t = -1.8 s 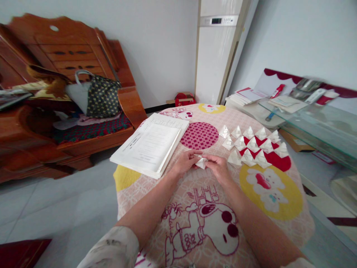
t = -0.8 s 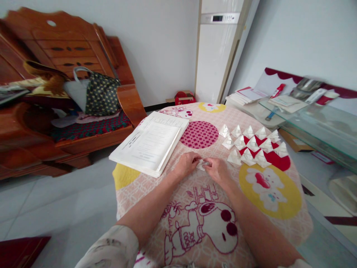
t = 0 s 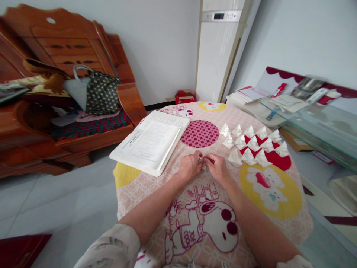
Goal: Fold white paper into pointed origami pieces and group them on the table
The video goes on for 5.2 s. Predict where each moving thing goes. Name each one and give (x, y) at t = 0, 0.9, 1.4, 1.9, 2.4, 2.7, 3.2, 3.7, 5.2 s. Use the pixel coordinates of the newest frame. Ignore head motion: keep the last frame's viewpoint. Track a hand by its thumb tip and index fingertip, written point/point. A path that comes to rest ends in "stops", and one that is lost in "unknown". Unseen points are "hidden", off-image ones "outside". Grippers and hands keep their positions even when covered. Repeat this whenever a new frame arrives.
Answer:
small pointed white origami piece: (203, 163) (203, 162) (203, 163) (202, 162) (202, 161) (204, 162) (200, 161) (199, 155) (200, 160)
left hand: (201, 162)/(200, 157) (202, 162)/(200, 160) (200, 162)/(200, 160) (199, 162)/(198, 162) (196, 162)/(197, 163) (193, 163)/(193, 164) (187, 165)/(186, 165) (192, 161)/(189, 161) (195, 160)/(195, 162)
right hand: (205, 159)/(202, 161) (204, 160)/(202, 164) (205, 162)/(201, 163) (203, 162)/(200, 163) (206, 163)/(204, 164) (213, 161)/(210, 160) (213, 159)/(210, 159) (207, 158)/(206, 149) (202, 165)/(197, 165)

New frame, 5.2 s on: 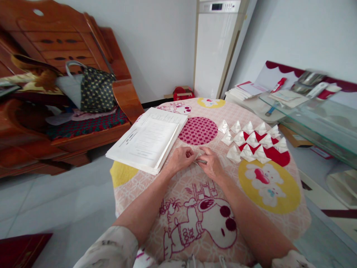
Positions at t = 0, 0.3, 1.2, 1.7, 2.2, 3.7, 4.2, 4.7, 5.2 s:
small pointed white origami piece: (198, 157) (199, 158) (197, 158) (201, 158) (203, 156) (203, 161) (203, 161) (200, 159) (205, 149)
left hand: (193, 157)/(193, 160) (196, 156)/(194, 160) (191, 159)/(195, 156) (195, 159)/(201, 154) (197, 160)/(200, 160) (197, 161)/(198, 163) (198, 161)/(198, 162) (189, 147)/(193, 149) (189, 149)/(191, 150)
right hand: (200, 162)/(195, 162) (200, 162)/(196, 162) (198, 163)/(194, 162) (198, 161)/(197, 156) (203, 160)/(204, 155) (207, 156)/(208, 162) (206, 154)/(208, 161) (212, 157)/(204, 154) (214, 154)/(211, 158)

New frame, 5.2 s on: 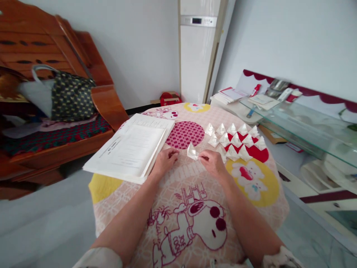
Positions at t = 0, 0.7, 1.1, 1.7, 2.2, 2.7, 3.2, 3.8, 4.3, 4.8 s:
small pointed white origami piece: (192, 153) (255, 153) stops
left hand: (178, 154)/(179, 155) (177, 155)/(179, 154) (177, 155)/(179, 155) (177, 153)/(179, 155) (178, 152)/(179, 156) (177, 156)/(179, 157) (154, 152)/(152, 148) (149, 153)/(148, 153) (149, 153)/(149, 152) (146, 152)/(147, 154)
right hand: (201, 157)/(199, 161) (262, 159)/(257, 157) (262, 157)/(258, 156) (189, 168)/(190, 172) (192, 165)/(194, 170) (193, 167)/(196, 172) stops

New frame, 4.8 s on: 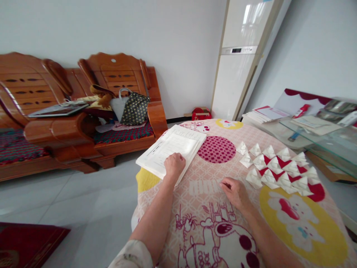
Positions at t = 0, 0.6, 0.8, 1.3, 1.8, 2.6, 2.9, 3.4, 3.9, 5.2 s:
white printed paper sheet: (175, 150) (193, 159) (200, 170) (212, 183) (218, 175) (219, 177) (218, 180) (215, 177) stops
left hand: (180, 158)/(180, 160) (203, 167)/(203, 170) (213, 177)/(214, 181) (205, 167)/(207, 169) (199, 185)/(208, 183) (204, 179)/(203, 184) (199, 180)/(198, 187) (197, 175)/(195, 178) (197, 174)/(194, 177) (201, 173)/(209, 172)
right hand: (222, 184)/(223, 190) (224, 180)/(221, 173) (222, 182)/(215, 172) (230, 183)/(230, 184) (235, 184)/(233, 182) (236, 181)/(238, 187) (234, 182)/(239, 191) (233, 178)/(230, 173) stops

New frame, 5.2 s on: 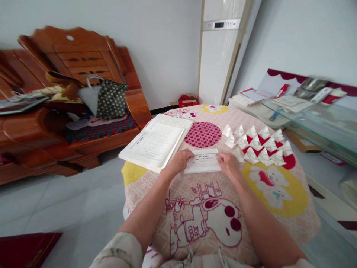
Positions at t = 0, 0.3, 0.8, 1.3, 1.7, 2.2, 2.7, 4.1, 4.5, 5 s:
left hand: (188, 159)/(196, 158) (200, 169)/(204, 164) (200, 173)/(205, 164) (199, 173)/(205, 165) (200, 173)/(203, 166) (200, 173)/(205, 163) (200, 173)/(206, 166) (196, 161)/(203, 163) (203, 163)/(211, 160) (203, 162)/(210, 157)
right hand: (219, 158)/(216, 155) (218, 158)/(216, 155) (220, 157)/(218, 158) (207, 161)/(204, 164) (205, 170)/(202, 172) (222, 170)/(218, 172) (214, 166)/(208, 164) (224, 157)/(218, 154) (224, 159)/(218, 157) (222, 159)/(218, 156)

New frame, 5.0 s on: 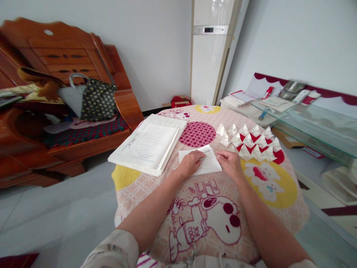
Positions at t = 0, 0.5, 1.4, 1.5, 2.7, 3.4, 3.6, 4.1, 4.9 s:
white printed paper sheet: (201, 161) (202, 160) (210, 184) (213, 194) (212, 201) (209, 199) (210, 200) (209, 200) (199, 180)
left hand: (199, 162)/(206, 156) (193, 150)/(194, 148) (195, 154)/(194, 146) (200, 155)/(203, 148) (216, 165)/(211, 168) (212, 165)/(208, 167) (211, 166)/(208, 167) (212, 166)/(208, 168) (193, 157)/(194, 158)
right hand: (218, 157)/(214, 155) (218, 156)/(215, 152) (225, 158)/(224, 159) (217, 162)/(217, 164) (216, 167)/(218, 171) (211, 166)/(214, 171) (211, 165)/(214, 171) (211, 166)/(214, 171) (224, 163)/(228, 165)

